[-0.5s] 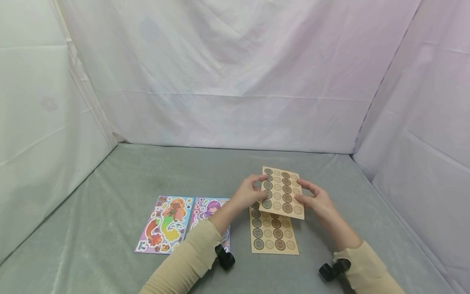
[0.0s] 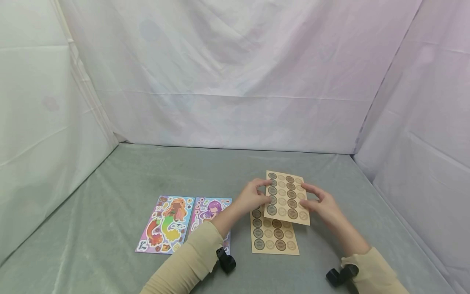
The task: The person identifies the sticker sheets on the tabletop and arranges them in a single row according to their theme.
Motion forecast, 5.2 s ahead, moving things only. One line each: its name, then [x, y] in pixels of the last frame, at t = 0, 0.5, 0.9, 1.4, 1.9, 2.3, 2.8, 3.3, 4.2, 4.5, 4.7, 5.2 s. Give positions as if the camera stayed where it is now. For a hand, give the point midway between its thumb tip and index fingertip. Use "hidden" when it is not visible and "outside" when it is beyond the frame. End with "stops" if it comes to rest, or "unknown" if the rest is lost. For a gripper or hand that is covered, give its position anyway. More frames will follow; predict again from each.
tan sheet of round stickers: [286, 197] [292, 201] [296, 205] [304, 210] [312, 216] [316, 219] [316, 223] [316, 224] [316, 226] stops
left hand: [274, 192] [279, 197] [282, 201] [290, 207] [299, 214] [302, 218] [302, 221] [301, 223] stops
right hand: [303, 194] [309, 198] [313, 201] [320, 203] [327, 208] [331, 211] [331, 216] [330, 217] [329, 221] stops

